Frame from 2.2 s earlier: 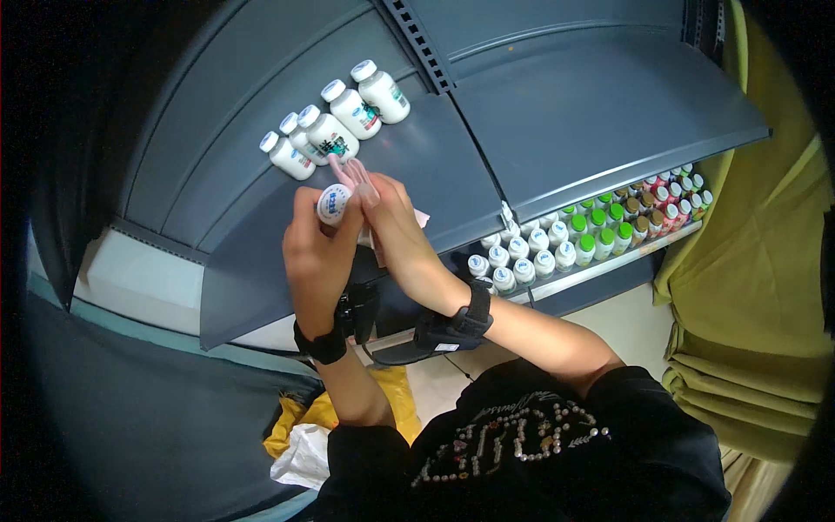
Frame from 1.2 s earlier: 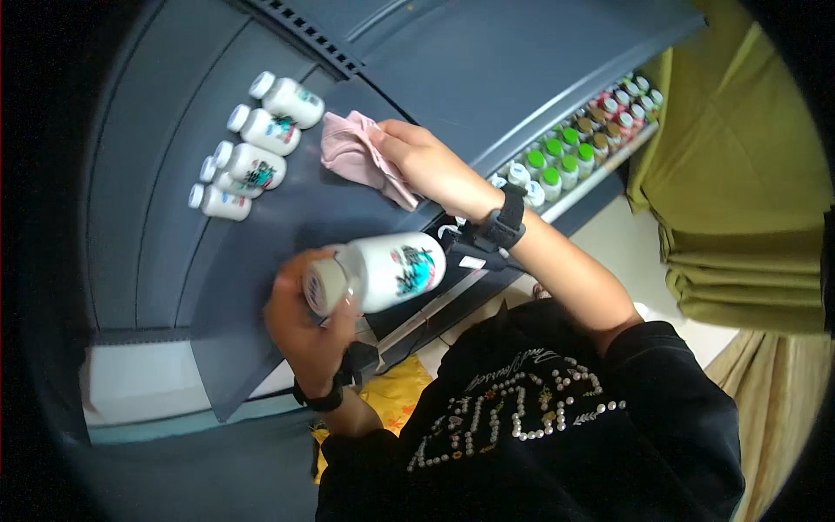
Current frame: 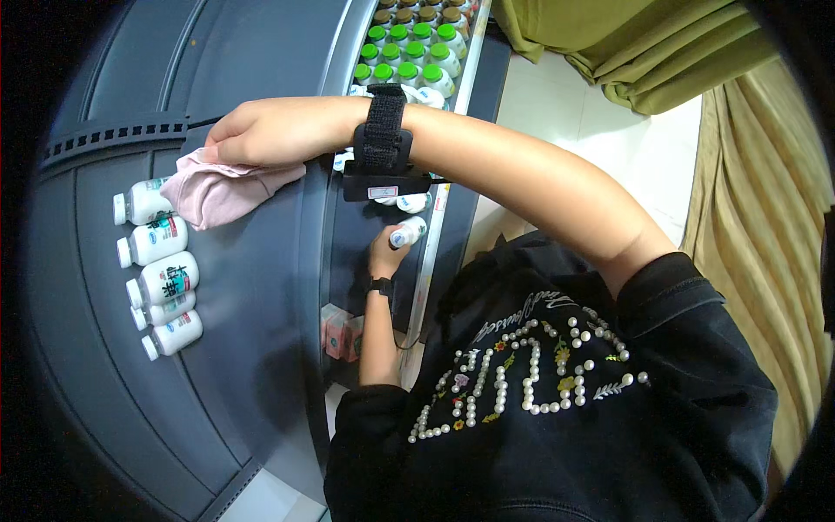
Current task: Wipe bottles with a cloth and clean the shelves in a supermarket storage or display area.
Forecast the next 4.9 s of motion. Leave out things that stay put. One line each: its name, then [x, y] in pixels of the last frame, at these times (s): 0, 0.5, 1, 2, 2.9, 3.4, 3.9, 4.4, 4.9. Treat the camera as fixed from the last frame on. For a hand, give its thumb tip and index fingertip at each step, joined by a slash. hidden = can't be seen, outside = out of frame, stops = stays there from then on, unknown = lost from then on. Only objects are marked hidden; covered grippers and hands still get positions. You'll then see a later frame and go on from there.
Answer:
pink cloth: [219, 191] [213, 215] [207, 252] [208, 291] [215, 300] [210, 297] [200, 284] [197, 277] [137, 136]
white bottle with teal label: [408, 232] [407, 232] [400, 240] [398, 252] [398, 258] [391, 260] [383, 263] [380, 264] [379, 251]
left hand: [407, 244]/[400, 230] [411, 237]/[402, 226] [406, 244]/[397, 233] [407, 254]/[398, 242] [411, 257]/[402, 246] [406, 259]/[387, 241] [392, 270]/[380, 259] [391, 264]/[385, 254] [400, 272]/[394, 260]
right hand: [207, 162]/[214, 172] [195, 185]/[210, 195] [190, 232]/[208, 238] [198, 268]/[213, 272] [205, 276]/[220, 281] [198, 275]/[217, 279] [194, 253]/[214, 262] [193, 248]/[207, 258] [164, 126]/[156, 112]

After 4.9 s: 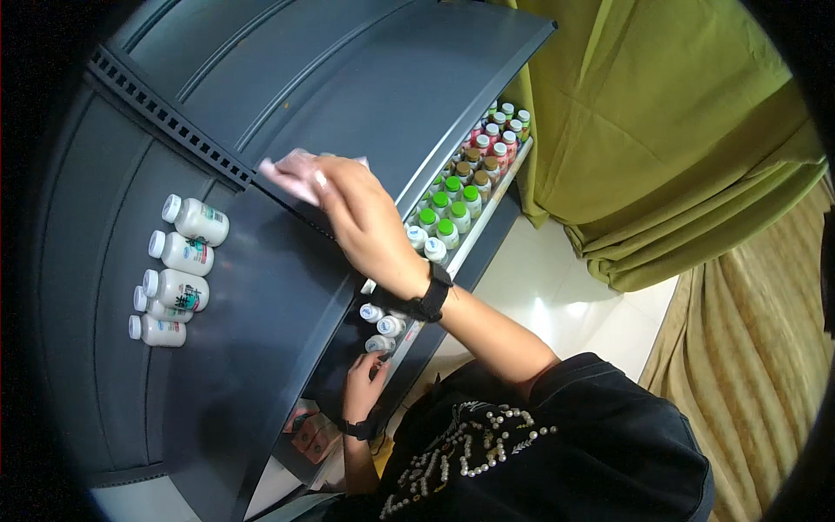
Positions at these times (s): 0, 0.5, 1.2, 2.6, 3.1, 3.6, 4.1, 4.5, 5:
pink cloth: [298, 174] [328, 179] [319, 179] [329, 169] [317, 179] [317, 216] [324, 205] [327, 225] [343, 216]
white bottle with teal label: [159, 330] [159, 330] [159, 330] [159, 330] [159, 330] [159, 330] [158, 349] [174, 374] [307, 287]
left hand: [385, 365]/[382, 355] [401, 359]/[397, 348] [426, 342]/[420, 319] [296, 253]/[283, 225] [254, 316]/[240, 288] [172, 392]/[159, 377] [142, 348]/[129, 338] [163, 366]/[146, 381] [300, 296]/[240, 277]
right hand: [325, 187]/[317, 168] [323, 233]/[318, 208] [325, 232]/[321, 186] [351, 192]/[343, 163] [345, 201]/[332, 172] [350, 194]/[345, 184] [362, 176]/[355, 176] [358, 193]/[351, 192] [388, 187]/[371, 197]

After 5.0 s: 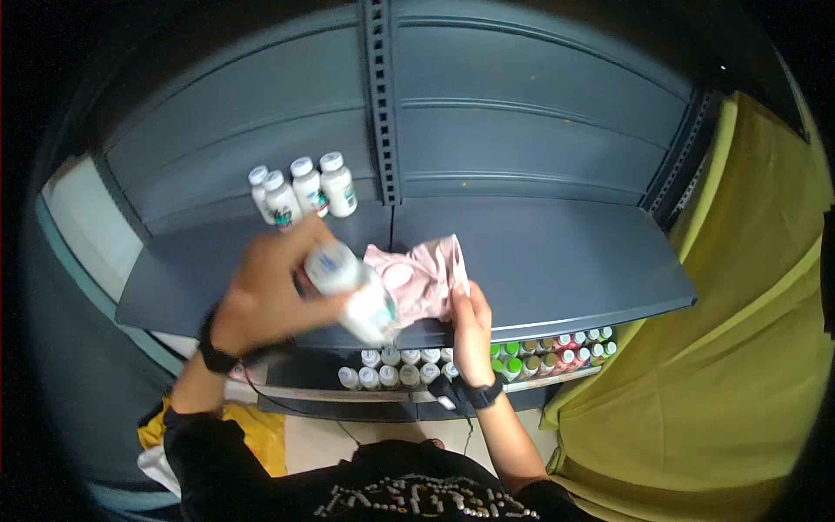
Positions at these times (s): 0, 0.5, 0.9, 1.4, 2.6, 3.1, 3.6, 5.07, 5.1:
pink cloth: [420, 278] [611, 241] [641, 188] [601, 166] [577, 151] [569, 156] [559, 161] [555, 176] [557, 175]
white bottle with teal label: [356, 295] [531, 279] [596, 249] [580, 218] [557, 203] [548, 208] [544, 212] [541, 202] [541, 201]
left hand: [346, 299]/[331, 258] [559, 277]/[542, 249] [623, 235]/[608, 204] [603, 206]/[589, 185] [578, 183]/[566, 165] [566, 187]/[552, 175] [551, 183]/[542, 168] [551, 171]/[538, 162] [551, 173]/[538, 161]
right hand: [459, 291]/[446, 285] [662, 240]/[642, 219] [675, 167]/[654, 158] [615, 160]/[597, 156] [597, 140]/[580, 129] [587, 148]/[570, 137] [567, 189]/[553, 150] [555, 171]/[541, 172] [557, 169]/[544, 169]

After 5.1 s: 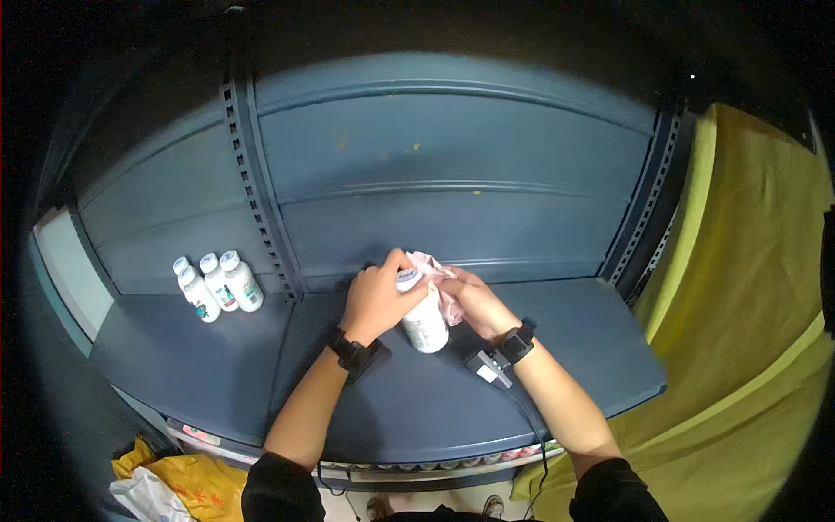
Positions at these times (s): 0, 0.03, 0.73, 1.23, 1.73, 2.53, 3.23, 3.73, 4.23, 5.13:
pink cloth: [440, 283] [440, 283] [444, 276] [437, 272] [437, 266] [448, 305] [462, 281] [468, 290] [471, 270] [473, 297]
white bottle with teal label: [421, 315] [421, 314] [436, 313] [436, 313] [436, 310] [406, 276] [423, 287] [431, 289] [436, 288] [447, 285]
left hand: [424, 282]/[407, 271] [423, 284]/[406, 271] [434, 287]/[417, 271] [429, 293]/[416, 271] [426, 289]/[416, 263] [375, 248]/[376, 242] [414, 292]/[398, 252] [419, 301]/[418, 257] [419, 296]/[407, 254] [425, 296]/[415, 261]
right hand: [435, 278]/[424, 278] [436, 277]/[426, 274] [443, 274]/[427, 258] [444, 273]/[426, 264] [442, 268]/[427, 263] [450, 283]/[431, 277] [467, 267]/[461, 258] [476, 264]/[459, 261] [482, 260]/[463, 248] [509, 258]/[467, 258]

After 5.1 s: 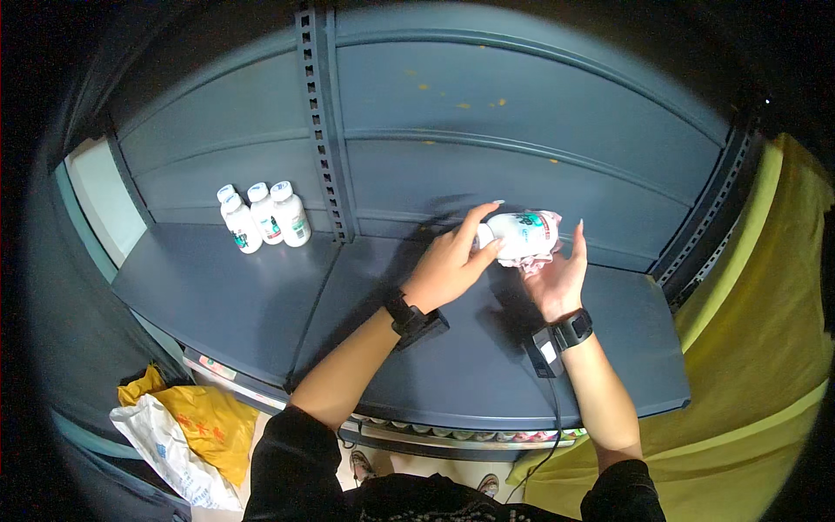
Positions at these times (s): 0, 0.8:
pink cloth: [539, 256] [561, 224]
left hand: [496, 244]/[491, 207] [493, 239]/[497, 228]
right hand: [582, 223]/[539, 215] [604, 222]/[558, 202]

